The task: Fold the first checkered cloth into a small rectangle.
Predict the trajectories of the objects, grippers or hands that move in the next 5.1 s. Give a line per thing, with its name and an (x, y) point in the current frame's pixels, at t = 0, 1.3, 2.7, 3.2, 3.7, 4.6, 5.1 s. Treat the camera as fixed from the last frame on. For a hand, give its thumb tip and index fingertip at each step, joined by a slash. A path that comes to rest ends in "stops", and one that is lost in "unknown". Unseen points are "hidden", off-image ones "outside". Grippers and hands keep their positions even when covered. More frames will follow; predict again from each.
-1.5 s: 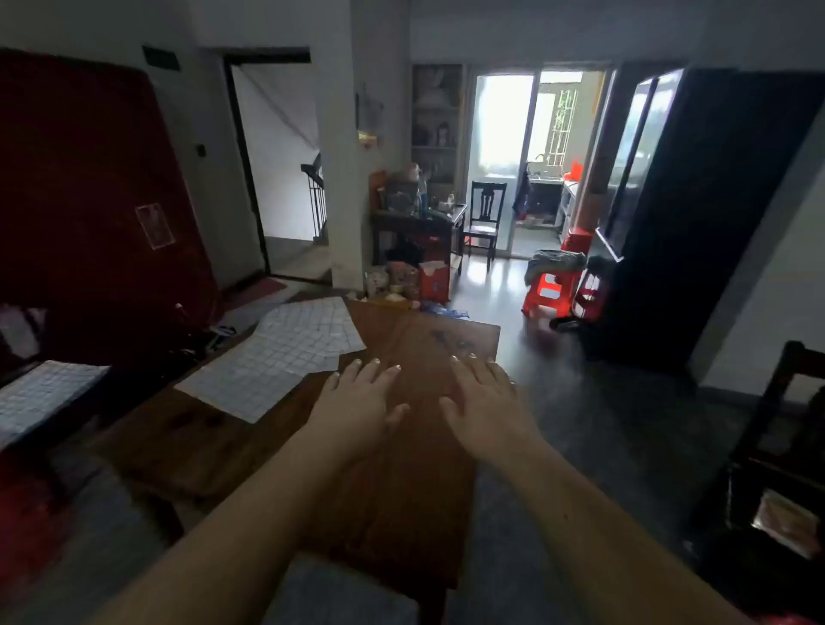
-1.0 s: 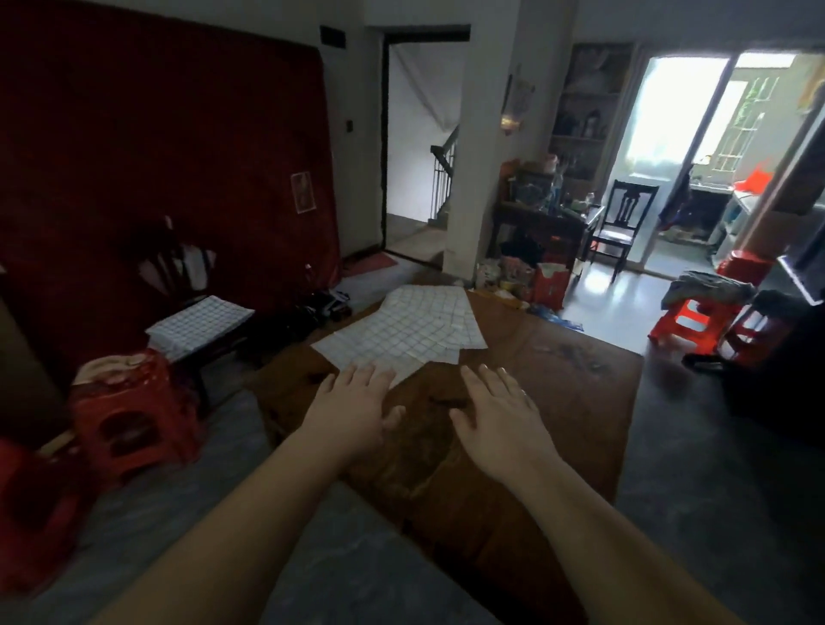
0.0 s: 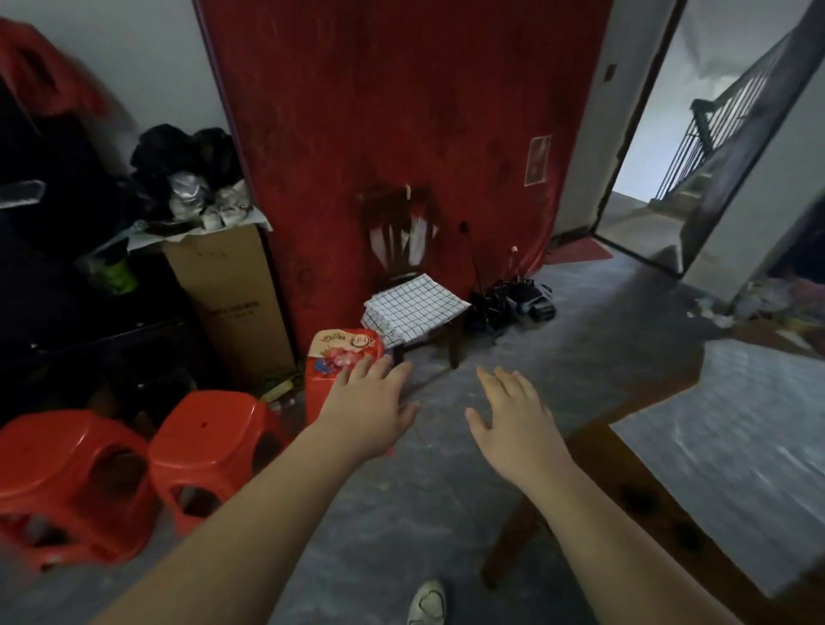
white checkered cloth: (741, 483) (741, 483) (741, 483) (732, 467) (730, 497) (711, 506) (703, 506)
left hand: (419, 399)/(409, 357) (606, 254)/(625, 246) (772, 407)/(795, 434) (717, 410)/(721, 435) (706, 434)/(720, 461) (762, 466)/(784, 496) (756, 473)/(765, 489)
right hand: (470, 403)/(483, 361) (624, 272)/(656, 274) (726, 406)/(742, 436) (668, 412)/(683, 437) (661, 449)/(680, 474) (657, 487)/(696, 514) (662, 487)/(677, 507)

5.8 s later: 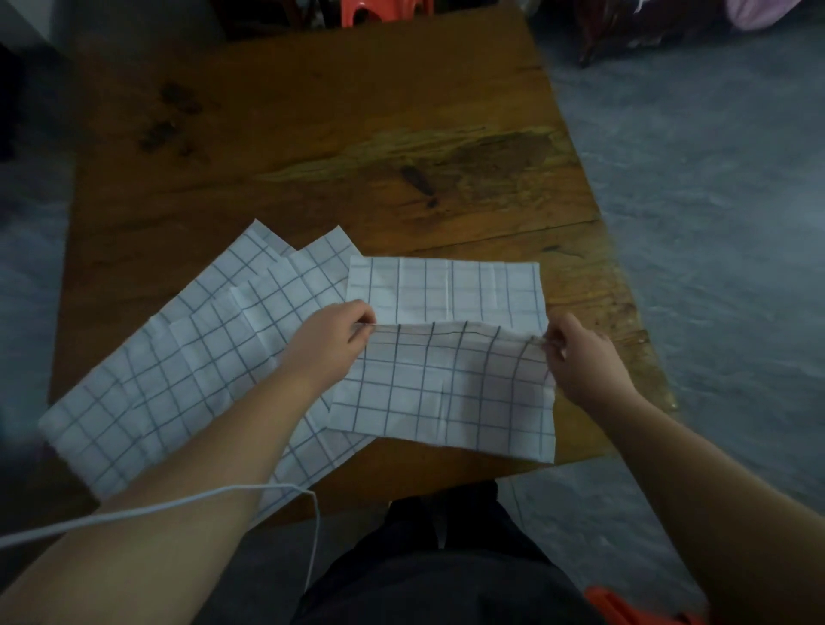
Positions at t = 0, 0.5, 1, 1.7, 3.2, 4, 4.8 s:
white checkered cloth: (451, 345) (489, 363) (483, 371) (482, 369) (522, 256) (494, 331) (442, 333)
left hand: (372, 324)/(374, 327) (350, 299)/(353, 294) (384, 316)/(374, 296) (426, 347)/(414, 309) (491, 204)/(495, 207) (411, 375)/(436, 339) (388, 358)/(395, 352)
right hand: (548, 342)/(546, 339) (631, 314)/(640, 283) (562, 302)/(571, 275) (539, 332)/(539, 298) (602, 205)/(609, 198) (496, 444)/(482, 430) (480, 394)/(478, 351)

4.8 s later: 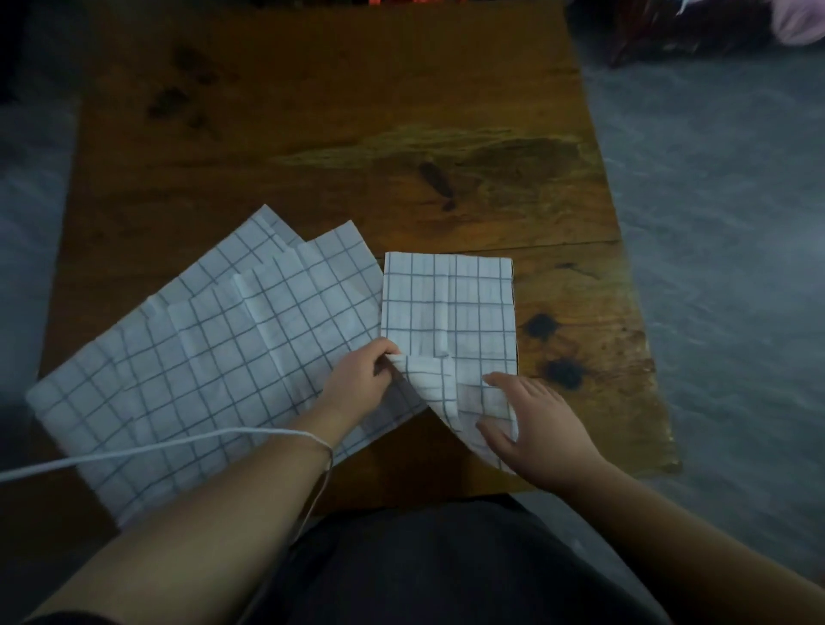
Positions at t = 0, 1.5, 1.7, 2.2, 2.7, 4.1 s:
white checkered cloth: (449, 348) (442, 294) stops
left hand: (390, 365)/(398, 360) (390, 315)/(372, 290) (428, 354)/(432, 321) (422, 374)/(421, 331) (427, 380)/(426, 336) (410, 358)/(414, 325)
right hand: (482, 417)/(484, 371) (495, 324)/(506, 297) (467, 360)/(459, 328) (456, 376)/(455, 335) (451, 375)/(448, 337) (489, 340)/(486, 334)

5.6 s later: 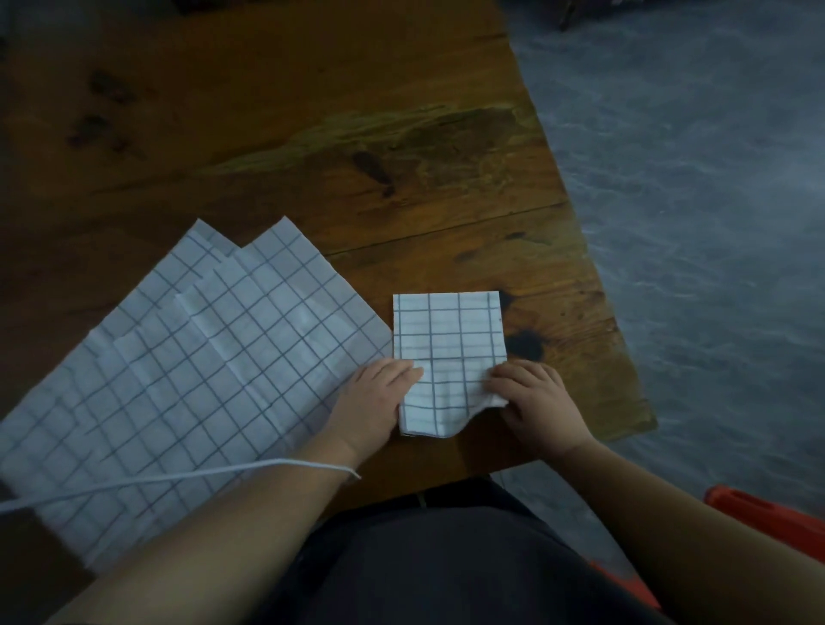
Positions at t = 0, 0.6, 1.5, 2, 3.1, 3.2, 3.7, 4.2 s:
white checkered cloth: (449, 361) (457, 334) (465, 336) (458, 337) (460, 339) (459, 338) (417, 373) (510, 420)
left hand: (399, 397)/(417, 370) (402, 342)/(398, 330) (434, 363)/(448, 328) (454, 387)/(432, 334) (417, 363)/(428, 346) (408, 360)/(418, 345) (394, 371)/(377, 346) (484, 381)/(489, 364)
right hand: (501, 403)/(488, 386) (506, 325)/(510, 311) (489, 372)/(481, 339) (491, 400)/(492, 355) (462, 371)/(456, 352) (462, 368)/(458, 356) (447, 364)/(450, 375) (560, 416)/(550, 411)

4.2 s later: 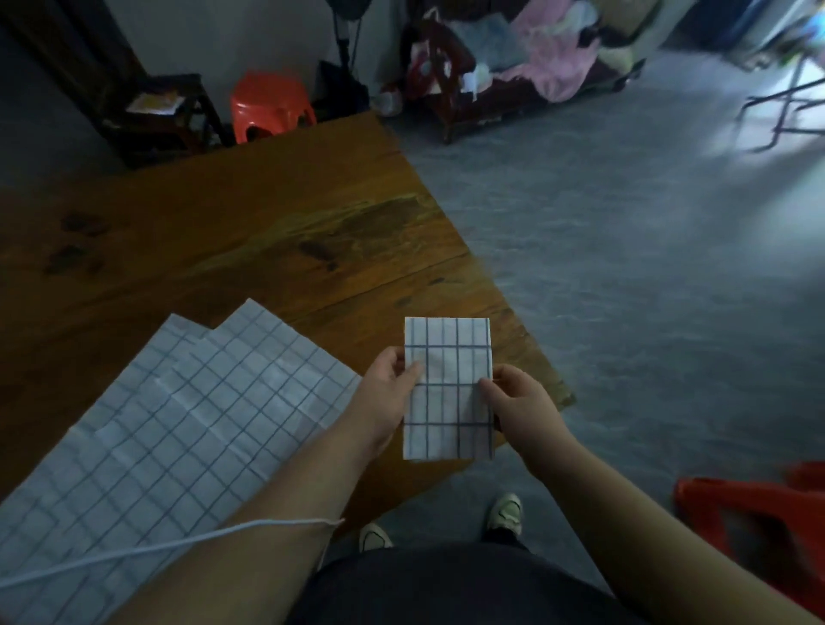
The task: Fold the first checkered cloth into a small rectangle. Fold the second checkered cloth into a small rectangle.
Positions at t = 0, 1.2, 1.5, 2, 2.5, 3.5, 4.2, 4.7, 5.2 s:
white checkered cloth: (447, 387) (795, 266) (708, 166) (577, 84) (477, 11) (289, 124) (311, 167) (311, 146) (313, 154)
left hand: (422, 362)/(423, 349) (806, 238)/(805, 230) (707, 135)/(708, 133) (567, 58)/(566, 57) outside (298, 104)/(294, 106) (318, 134)/(328, 150) (351, 106)/(360, 123) (468, 78)/(489, 91)
right hand: (480, 374)/(473, 373) outside (760, 146)/(752, 145) (609, 55)/(602, 55) outside (274, 87)/(276, 93) (288, 140)/(286, 151) (306, 109)/(305, 130) (437, 84)/(445, 100)

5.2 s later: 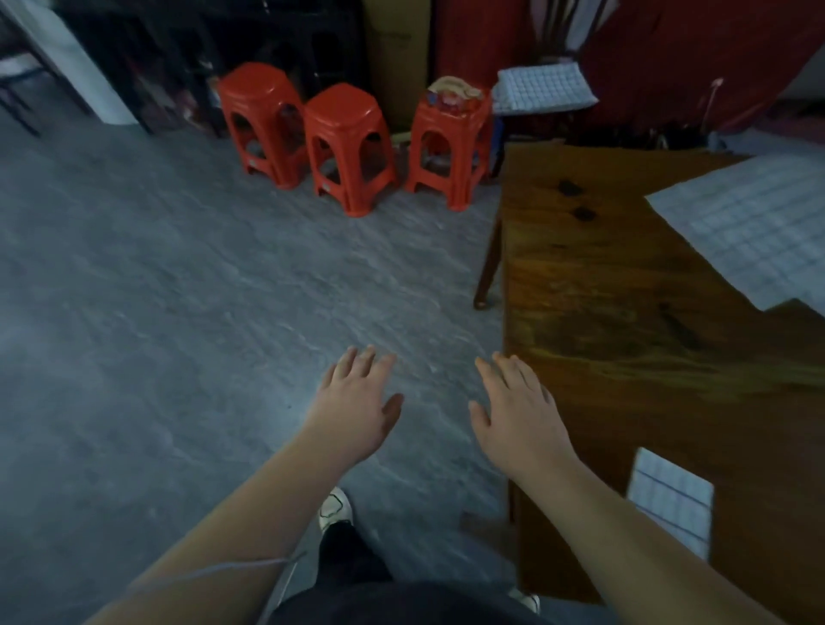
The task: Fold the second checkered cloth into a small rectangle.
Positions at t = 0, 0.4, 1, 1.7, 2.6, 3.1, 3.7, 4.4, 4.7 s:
white checkered cloth: (748, 232) (748, 232) (748, 232) (748, 232) (748, 232) (748, 232) (747, 236) (693, 246) (650, 240)
left hand: (400, 388)/(388, 344) (273, 289)/(268, 254) (368, 116)/(365, 88) (431, 7)/outside outside (740, 42)/(773, 48) (777, 134)/(785, 155) (710, 156)/(715, 179) (659, 166)/(662, 188)
right hand: (471, 393)/(482, 349) (328, 277)/(348, 241) (415, 116)/(433, 91) (458, 11)/outside outside (722, 56)/(751, 70) (738, 162)/(728, 171) (661, 173)/(656, 186) (611, 176)/(605, 196)

